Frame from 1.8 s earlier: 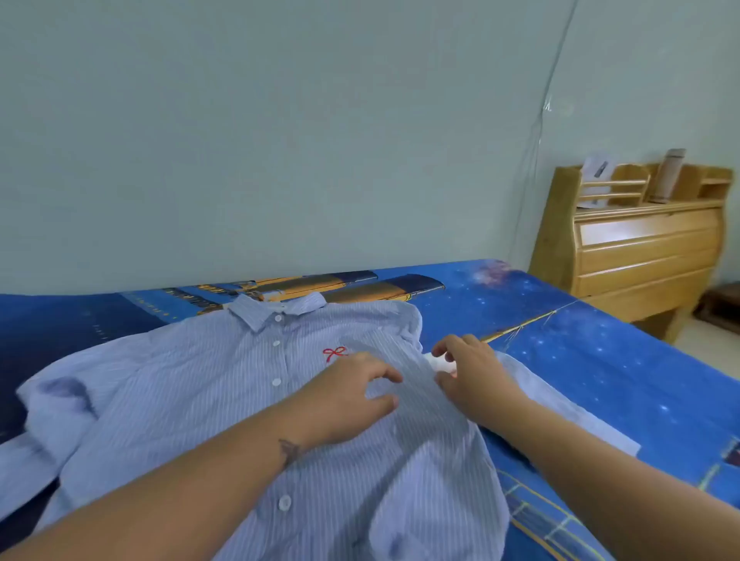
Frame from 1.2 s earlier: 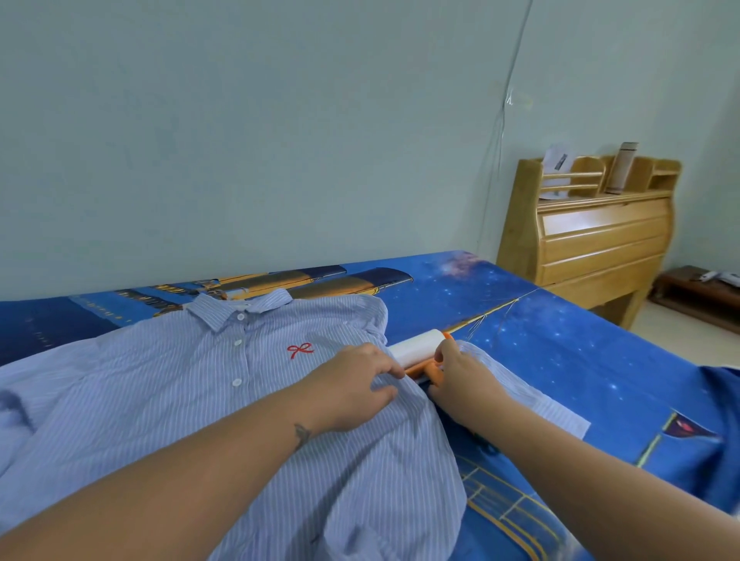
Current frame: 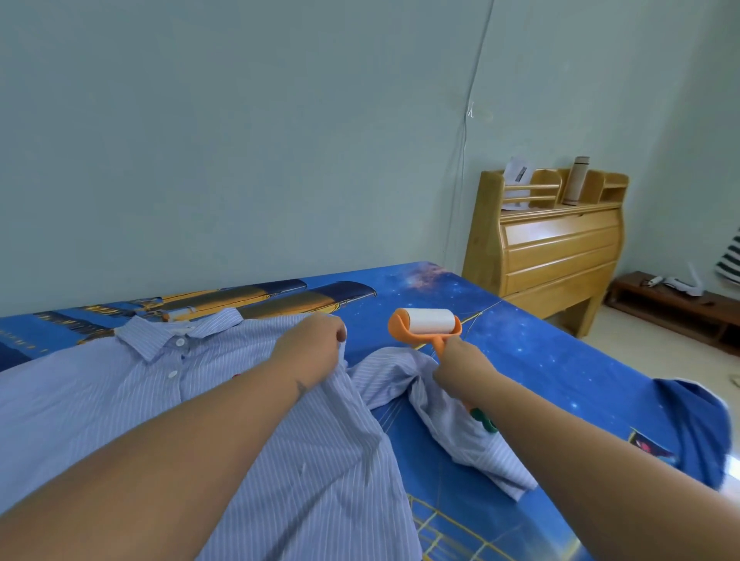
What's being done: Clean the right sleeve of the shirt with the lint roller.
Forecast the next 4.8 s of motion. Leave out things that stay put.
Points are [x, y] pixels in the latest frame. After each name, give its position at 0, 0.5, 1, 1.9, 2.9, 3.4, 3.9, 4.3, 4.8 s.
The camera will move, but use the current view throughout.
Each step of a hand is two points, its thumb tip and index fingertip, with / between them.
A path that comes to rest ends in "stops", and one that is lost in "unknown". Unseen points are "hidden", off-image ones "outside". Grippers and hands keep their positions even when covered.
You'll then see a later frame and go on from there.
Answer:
orange lint roller: [435, 337] [431, 337] [492, 334] [495, 317] [387, 353] [428, 364] [504, 379] [509, 380] [591, 397]
blue striped shirt: [171, 405] [171, 380] [181, 381] [253, 410] [184, 397] stops
left hand: [328, 342]/[342, 344] [326, 339]/[344, 308] [329, 307]/[333, 302] [565, 433]/[548, 430] [335, 364]/[331, 368] [322, 370]/[334, 363] [343, 363]/[352, 357] [452, 393]/[464, 386] [453, 397]/[460, 388]
right hand: [450, 366]/[446, 363] [450, 364]/[448, 353] [524, 358]/[516, 329] [507, 352]/[506, 343] [405, 358]/[403, 358] [450, 366]/[447, 369] [529, 384]/[521, 385] [538, 381]/[525, 383] [630, 390]/[617, 397]

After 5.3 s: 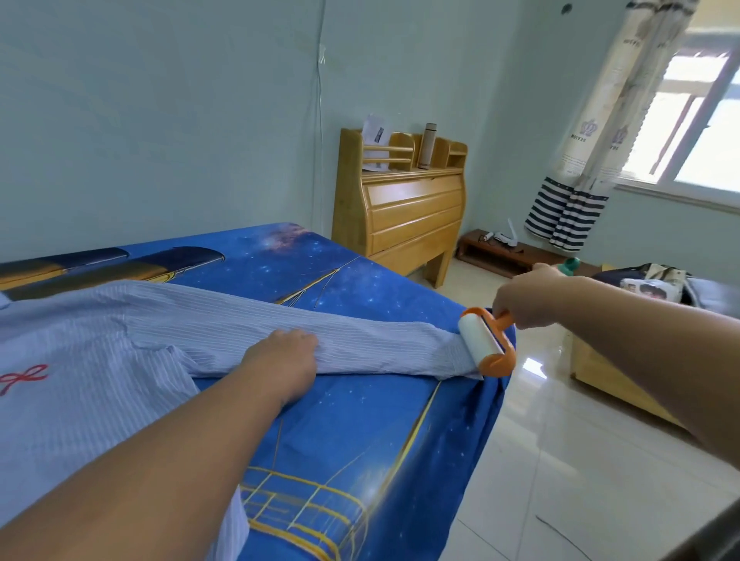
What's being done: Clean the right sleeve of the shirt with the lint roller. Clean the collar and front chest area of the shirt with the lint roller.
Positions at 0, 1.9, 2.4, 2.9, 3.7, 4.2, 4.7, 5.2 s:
orange lint roller: [494, 335] [193, 251] [311, 330] [199, 335] [139, 269] [121, 261] [75, 299] [1, 313]
right hand: [517, 318]/[515, 324] [206, 256]/[212, 267] [331, 322]/[315, 319] [228, 333]/[222, 331] [160, 276]/[146, 294] [135, 272]/[130, 283] [96, 292]/[88, 283] [46, 299]/[38, 304]

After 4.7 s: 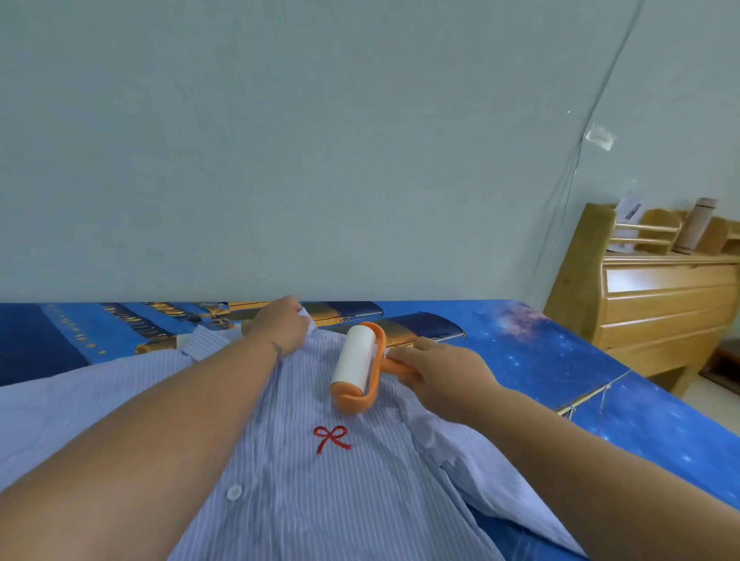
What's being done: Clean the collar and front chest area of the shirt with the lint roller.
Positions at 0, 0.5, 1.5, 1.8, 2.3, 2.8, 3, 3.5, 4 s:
orange lint roller: [373, 365] [318, 360] [390, 354] [305, 373] [373, 410] [449, 396] [416, 370] [307, 404] [314, 449]
left hand: [300, 317]/[299, 323] [295, 337]/[304, 334] [268, 352]/[272, 338] [279, 356]/[268, 360] [267, 345]/[259, 355] [280, 346]/[285, 352] outside [227, 435]/[238, 436] [223, 423]/[255, 415]
right hand: [393, 364]/[383, 351] [349, 356]/[340, 357] [406, 350]/[406, 355] [338, 370]/[323, 359] [389, 407]/[390, 405] [475, 397]/[470, 395] [429, 377]/[431, 374] [328, 418]/[321, 395] [343, 483]/[333, 445]

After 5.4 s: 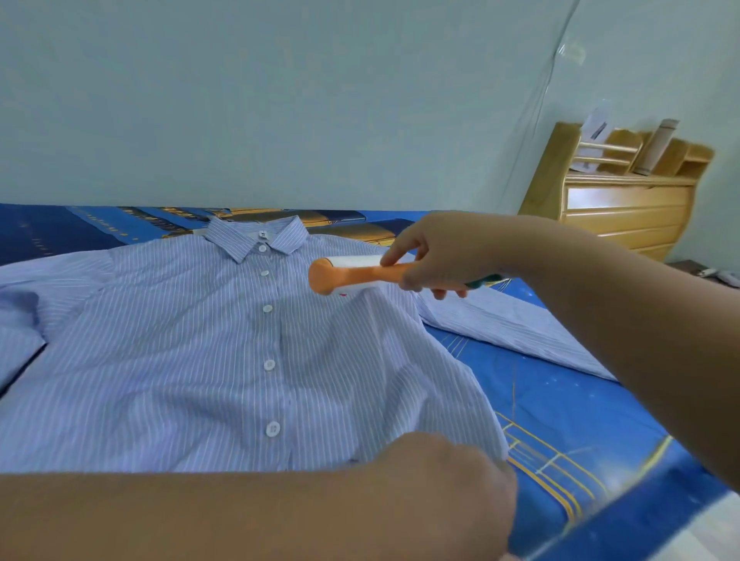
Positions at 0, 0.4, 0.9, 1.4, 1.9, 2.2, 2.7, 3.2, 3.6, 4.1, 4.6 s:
orange lint roller: hidden hidden hidden hidden [371, 315] [408, 337] [472, 371] [535, 302] [358, 307] [320, 350] [379, 371]

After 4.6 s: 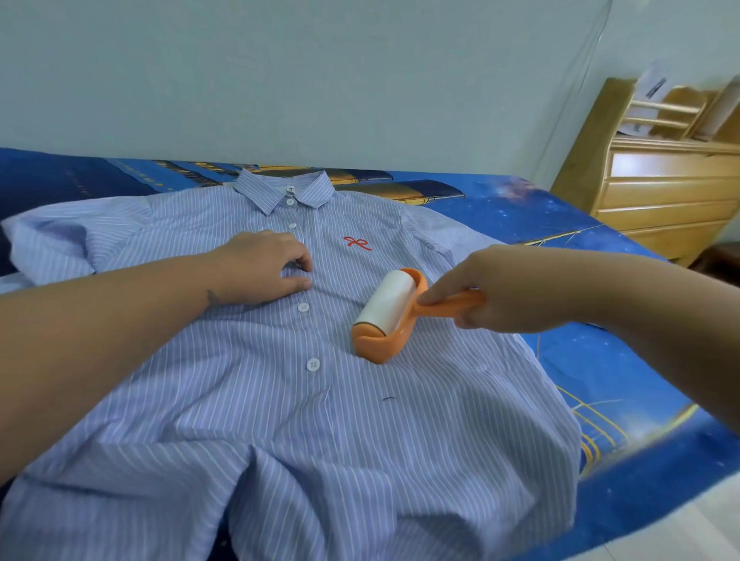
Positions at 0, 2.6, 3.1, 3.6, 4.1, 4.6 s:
orange lint roller: [402, 312] hidden hidden [392, 243] [320, 246] [283, 218]
left hand: [313, 281]/[312, 268] [323, 446]/[327, 370] [323, 445]/[330, 371] [303, 352]/[308, 316] [230, 262]/[245, 256] [187, 206]/[198, 204]

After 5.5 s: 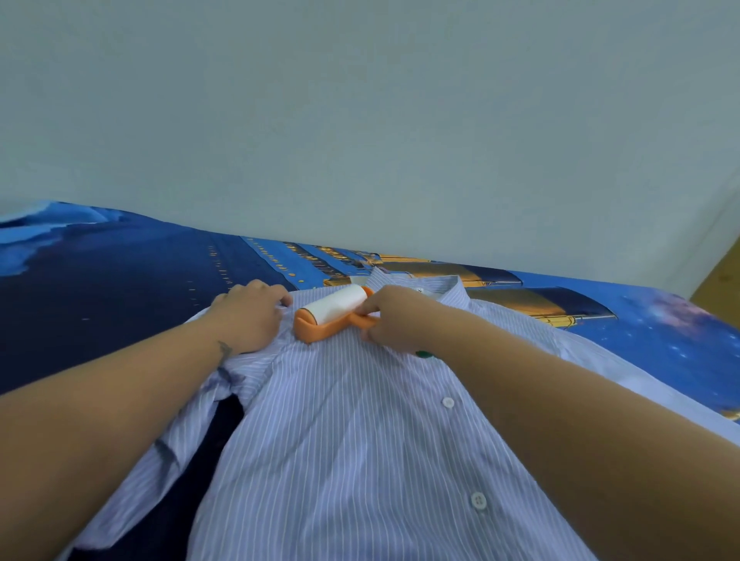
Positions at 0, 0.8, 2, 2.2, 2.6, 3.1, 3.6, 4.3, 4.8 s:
orange lint roller: [343, 316] [346, 317] [407, 334] [386, 314] [360, 289] [409, 335] [410, 362] [248, 334] [239, 328]
blue striped shirt: [445, 451] [445, 451] [455, 466] [456, 465] [446, 458] [446, 458] [451, 469] [424, 462] [416, 479]
left hand: [279, 305]/[291, 300] [250, 308]/[279, 300] [230, 302]/[212, 319] [214, 290]/[208, 303] [225, 286]/[208, 291] [215, 294]/[197, 307] [189, 292]/[182, 288] [196, 337]/[208, 313] [174, 334]/[183, 300]
right hand: [362, 318]/[363, 321] [363, 319]/[367, 327] [431, 340]/[425, 340] [409, 323]/[400, 321] [380, 307]/[379, 304] [439, 352]/[429, 357] [462, 381]/[417, 356] [274, 334]/[271, 338] [246, 327]/[249, 327]

